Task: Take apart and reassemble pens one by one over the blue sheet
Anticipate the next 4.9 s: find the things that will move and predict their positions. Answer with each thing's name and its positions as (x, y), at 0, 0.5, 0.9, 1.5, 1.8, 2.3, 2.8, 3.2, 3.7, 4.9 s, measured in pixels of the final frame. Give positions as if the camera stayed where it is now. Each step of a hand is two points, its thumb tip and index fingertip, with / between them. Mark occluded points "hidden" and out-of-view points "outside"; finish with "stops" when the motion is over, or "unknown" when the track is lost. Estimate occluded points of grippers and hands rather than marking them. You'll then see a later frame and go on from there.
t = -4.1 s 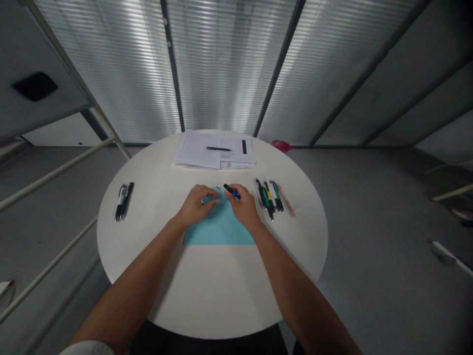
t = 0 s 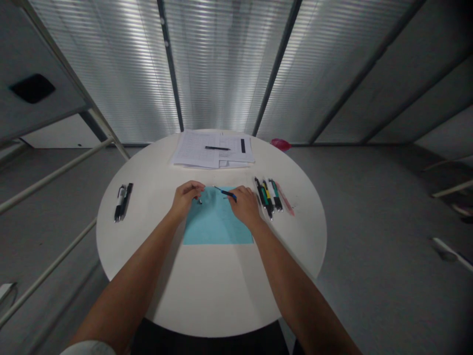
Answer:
thin ink refill: (220, 188) (220, 188) (220, 188) (224, 185) (204, 188) (196, 183) (196, 182) (201, 185) (201, 183) (208, 186)
left hand: (200, 191)/(204, 187) (204, 192)/(207, 190) (204, 196)/(208, 194) (205, 196)/(209, 195) (214, 195)/(216, 197) (204, 183)/(208, 186) (205, 183)/(207, 187) (211, 192)/(214, 191) (208, 188)/(208, 186) (209, 190)/(208, 183)
right hand: (230, 196)/(228, 194) (227, 198)/(225, 195) (228, 198)/(226, 195) (236, 194)/(231, 189) (222, 198)/(216, 194) (220, 197)/(215, 190) (223, 197)/(215, 187) (223, 196)/(216, 188) (221, 196)/(217, 191) (223, 194)/(221, 189)

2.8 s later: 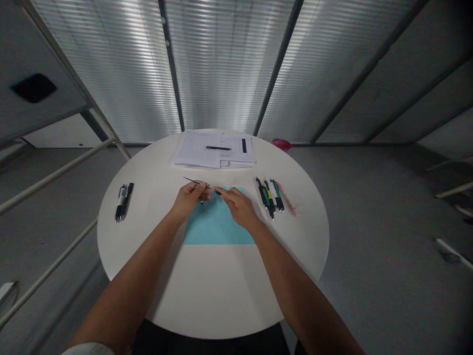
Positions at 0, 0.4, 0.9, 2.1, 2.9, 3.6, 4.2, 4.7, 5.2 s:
thin ink refill: (197, 182) (202, 185) (202, 183) (209, 186) hidden hidden hidden hidden hidden
left hand: (206, 184)/(208, 187) (212, 192)/(215, 191) (209, 188)/(209, 186) (210, 191)/(209, 183) (205, 199)/(209, 196) (216, 199)/(216, 199) (210, 191)/(209, 191) (209, 195)/(212, 192) (208, 188)/(209, 187)
right hand: (224, 197)/(216, 187) (224, 197)/(216, 188) (222, 196)/(218, 191) (224, 194)/(222, 189) (228, 196)/(227, 194) (220, 199)/(219, 195) (221, 197)/(217, 196) (220, 198)/(215, 196) (224, 195)/(218, 189)

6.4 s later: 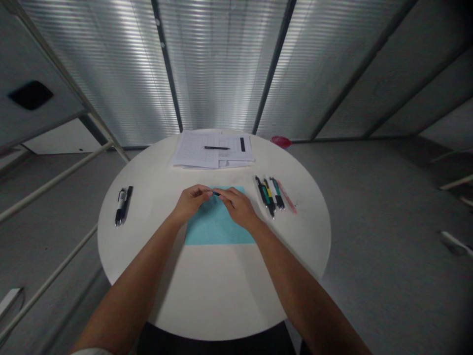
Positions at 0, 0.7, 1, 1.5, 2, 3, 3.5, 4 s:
small pen tip section: hidden hidden hidden (199, 195) (197, 197) (200, 192) (208, 192) (210, 193)
left hand: (212, 193)/(212, 193) (212, 194)/(211, 193) (212, 194)/(210, 191) (203, 198)/(201, 191) (201, 198)/(201, 197) (210, 193)/(208, 192) (210, 192)/(212, 191) (212, 193)/(212, 194)
right hand: (222, 197)/(213, 189) (221, 198)/(215, 193) (221, 198)/(214, 192) (226, 194)/(224, 186) (226, 197)/(223, 193) (227, 194)/(221, 184) (226, 197)/(215, 187) (224, 199)/(214, 190)

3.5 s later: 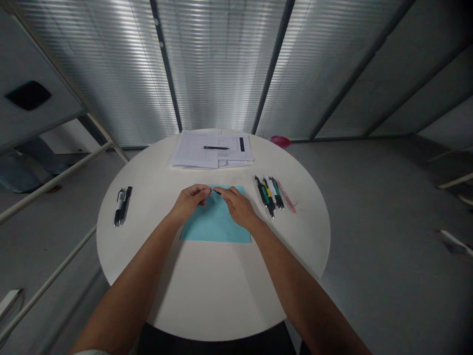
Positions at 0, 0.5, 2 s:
right hand: (225, 197)/(215, 187) (224, 198)/(213, 190) (219, 201)/(216, 199)

